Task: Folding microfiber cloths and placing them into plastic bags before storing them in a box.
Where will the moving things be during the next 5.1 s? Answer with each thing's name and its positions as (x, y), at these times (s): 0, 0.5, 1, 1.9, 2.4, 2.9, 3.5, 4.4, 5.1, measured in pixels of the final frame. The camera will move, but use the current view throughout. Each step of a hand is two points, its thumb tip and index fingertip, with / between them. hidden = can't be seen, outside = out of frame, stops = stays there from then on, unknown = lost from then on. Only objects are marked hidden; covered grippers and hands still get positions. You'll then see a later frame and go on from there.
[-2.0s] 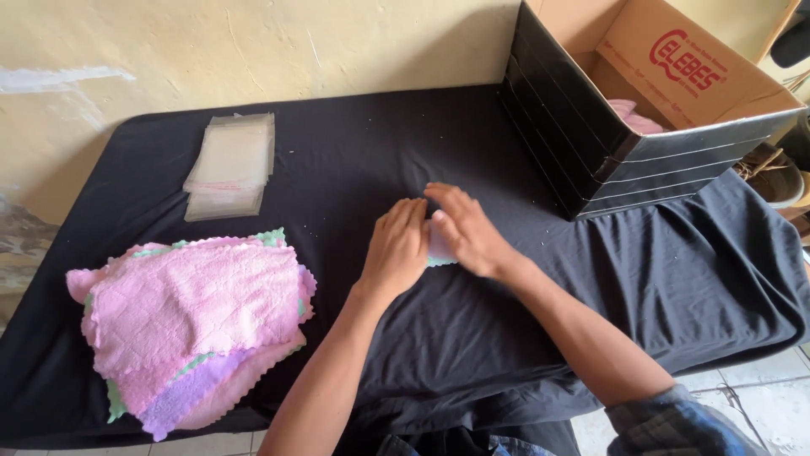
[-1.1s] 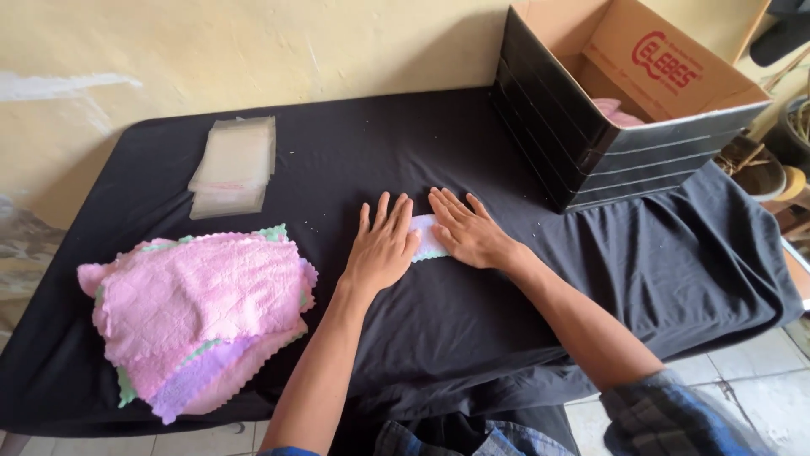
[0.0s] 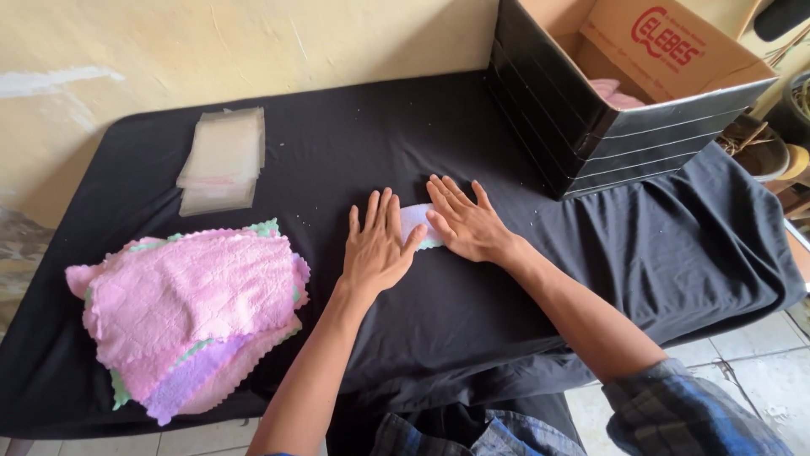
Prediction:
clear plastic bag: (224, 149) (224, 149) (224, 149) (224, 149) (219, 149) (227, 122) (375, 110) (394, 144) (371, 162)
left hand: (423, 223)/(393, 200) (380, 171)/(371, 165) (368, 187)/(357, 169) (375, 191)/(360, 172) (373, 192)/(360, 175) (369, 188)/(359, 170) (365, 131)/(367, 128) (356, 127)/(364, 100) (344, 132)/(334, 119)
right hand: (428, 215)/(428, 186) (445, 175)/(439, 155) (436, 195)/(435, 175) (249, 186)/(240, 164) (229, 190)/(231, 169) (265, 167)/(247, 134) (407, 140)/(396, 131) (424, 157)/(427, 162) (398, 202)/(397, 191)

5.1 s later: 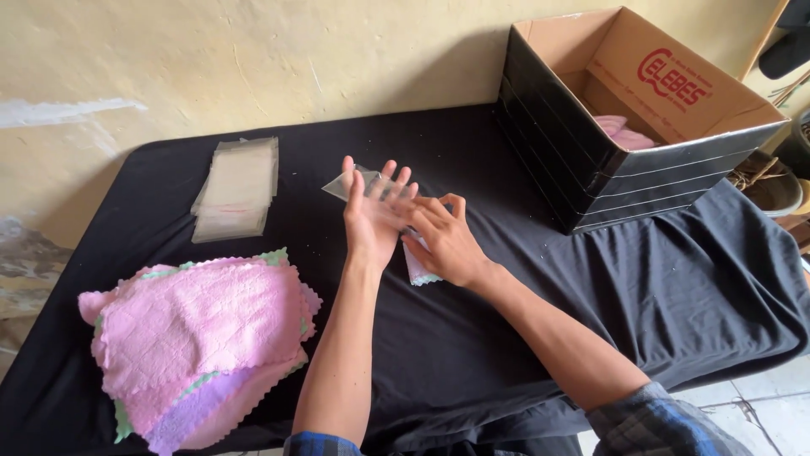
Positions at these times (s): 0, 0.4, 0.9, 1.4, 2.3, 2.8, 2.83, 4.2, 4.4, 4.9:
folded lavender microfiber cloth: (419, 265) (419, 265) (419, 265) (419, 265) (419, 265) (438, 256) (439, 255) (425, 222) stops
clear plastic bag: (377, 199) (372, 201) (377, 199) (379, 194) (354, 195) (353, 196) (353, 197) (377, 174) (380, 173) (384, 176)
left hand: (352, 170)/(343, 156) (348, 171)/(347, 151) (341, 174)/(360, 155) (334, 178)/(359, 153) (315, 174)/(330, 160) (312, 175)/(328, 161) (313, 175)/(328, 162) (372, 178)/(384, 152) (373, 180)/(389, 151) (383, 184)/(406, 152)
right hand: (403, 238)/(402, 227) (407, 251)/(386, 212) (414, 246)/(388, 206) (410, 249)/(389, 201) (429, 238)/(435, 226) (438, 248)/(441, 237) (439, 247)/(441, 236) (433, 218)/(443, 190) (433, 214)/(444, 191) (433, 212)/(448, 184)

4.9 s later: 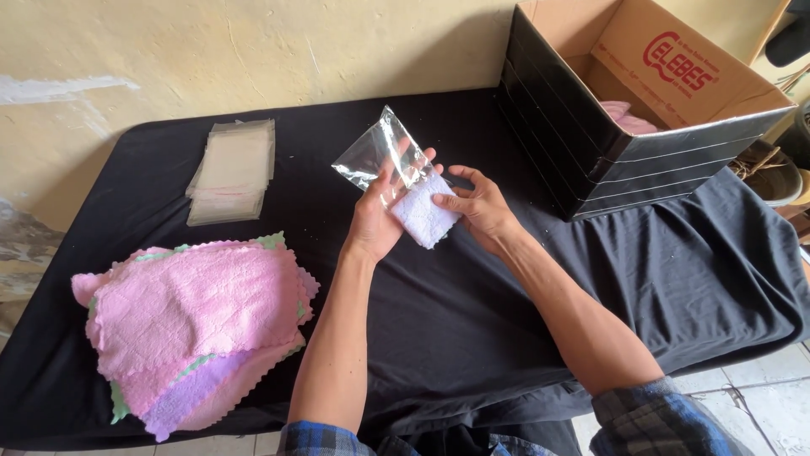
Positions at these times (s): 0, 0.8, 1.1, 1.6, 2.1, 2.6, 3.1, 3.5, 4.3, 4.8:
folded lavender microfiber cloth: (427, 210) (428, 200) (430, 200) (432, 197) (434, 180) (424, 188) (396, 175) (391, 173) (382, 187) (387, 188)
clear plastic bag: (385, 160) (390, 151) (388, 155) (387, 153) (389, 148) (382, 157) (358, 158) (365, 157) (364, 169) (370, 168)
left hand: (383, 168)/(407, 136) (417, 175)/(406, 150) (421, 180)/(391, 152) (429, 185)/(396, 151) (412, 168)/(404, 141) (404, 170)/(416, 143) (359, 159)/(375, 138) (342, 157)/(386, 140) (316, 160)/(357, 132) (316, 162)/(366, 130)
right hand: (434, 198)/(449, 170) (437, 190)/(457, 159) (436, 188)/(459, 158) (438, 186)/(457, 162) (443, 184)/(459, 162) (434, 189)/(450, 168) (418, 219)/(406, 187) (415, 228)/(397, 189) (401, 243)/(385, 201) (399, 241)/(385, 194)

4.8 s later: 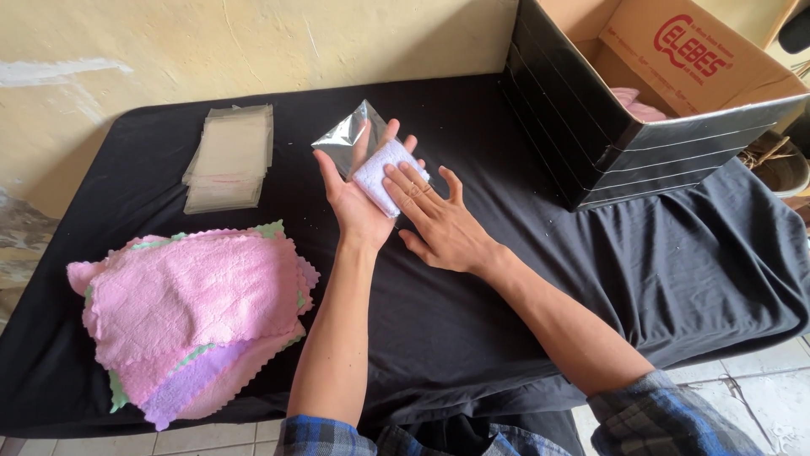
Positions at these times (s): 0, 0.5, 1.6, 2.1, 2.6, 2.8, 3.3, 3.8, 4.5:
clear plastic bag: (370, 156) (389, 160) (380, 179) (367, 179) (368, 180) (367, 179) (373, 181) (381, 180) (391, 183)
left hand: (313, 149)/(365, 116) (340, 146)/(392, 124) (320, 151)/(373, 119) (300, 158)/(349, 121) (306, 154)/(359, 117) (305, 153)/(359, 118) (311, 154)/(365, 119) (321, 152)/(372, 120) (336, 152)/(383, 122)
right hand: (400, 231)/(385, 183) (407, 227)/(391, 174) (398, 239)/(379, 191) (395, 242)/(375, 193) (395, 241)/(372, 198) (394, 244)/(371, 200) (395, 245)/(371, 201) (397, 240)/(373, 197) (400, 234)/(378, 191)

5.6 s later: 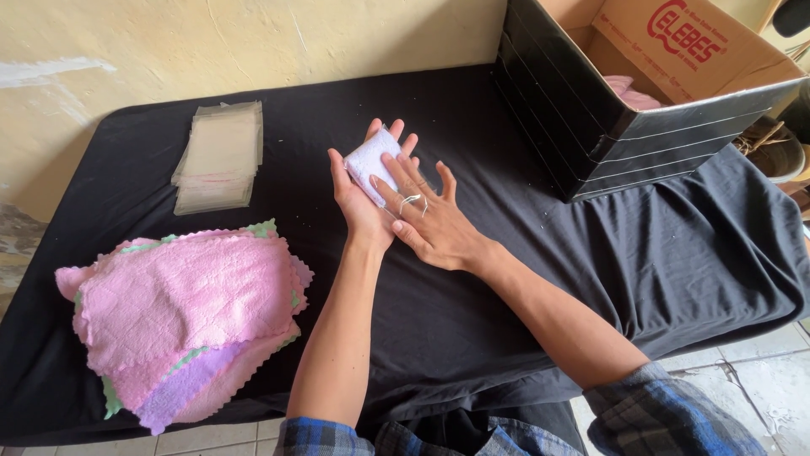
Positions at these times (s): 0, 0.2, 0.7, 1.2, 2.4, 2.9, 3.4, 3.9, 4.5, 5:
folded lavender microfiber cloth: (376, 165) (378, 161) (380, 174) (339, 152) (413, 158) (421, 186) (426, 186) (428, 184) (427, 193) (424, 185)
clear plastic bag: (386, 176) (388, 173) (391, 180) (360, 150) (409, 130) (417, 158) (423, 159) (429, 171) (428, 193) (424, 184)
left hand: (330, 150)/(375, 120) (324, 145)/(362, 120) (369, 152)/(368, 152) (310, 143)/(320, 145) (406, 157)/(401, 154) (407, 161)/(410, 155) (399, 158)/(408, 153) (407, 160)/(413, 148) (394, 162)/(419, 175) (411, 184)/(415, 163)
right hand: (394, 226)/(373, 182) (396, 224)/(375, 178) (390, 236)/(363, 198) (415, 198)/(404, 158) (432, 155)/(430, 162) (436, 157)/(435, 170) (446, 150)/(443, 159) (451, 152)/(445, 147) (454, 159)/(444, 159) (441, 169)/(443, 142)

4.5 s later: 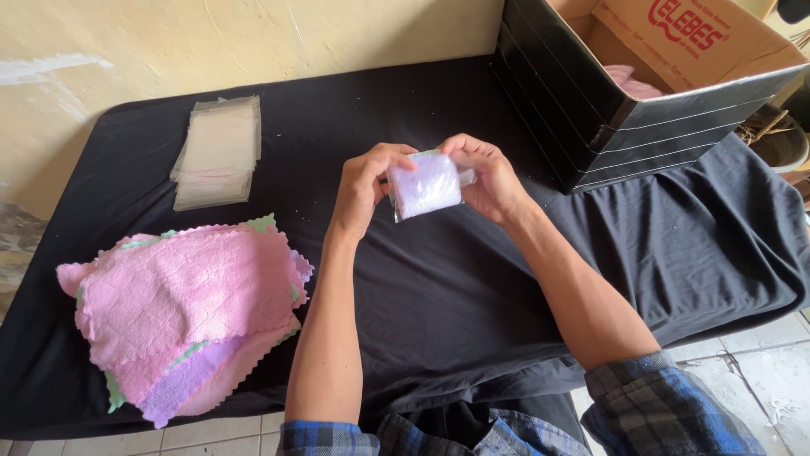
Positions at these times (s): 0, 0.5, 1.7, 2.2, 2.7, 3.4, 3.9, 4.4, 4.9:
folded lavender microfiber cloth: (424, 185) (420, 177) (419, 168) (419, 176) (408, 188) (417, 175) (409, 172) (399, 172) (402, 171)
clear plastic bag: (425, 185) (420, 176) (419, 165) (419, 175) (408, 188) (417, 173) (409, 170) (399, 171) (402, 169)
left hand: (390, 154)/(415, 166) (407, 176)/(412, 155) (407, 161)/(395, 148) (412, 158)/(404, 156) (425, 186)/(403, 165) (417, 157)/(413, 166) (401, 147)/(402, 166) (388, 142)/(390, 164) (371, 140)/(386, 172)
right hand: (451, 150)/(440, 151) (438, 160)/(439, 133) (431, 172)/(427, 174) (424, 169)/(425, 141) (416, 196)/(423, 133) (418, 171)/(424, 169) (420, 169)/(425, 187) (417, 173)/(429, 149) (420, 169)/(413, 165)

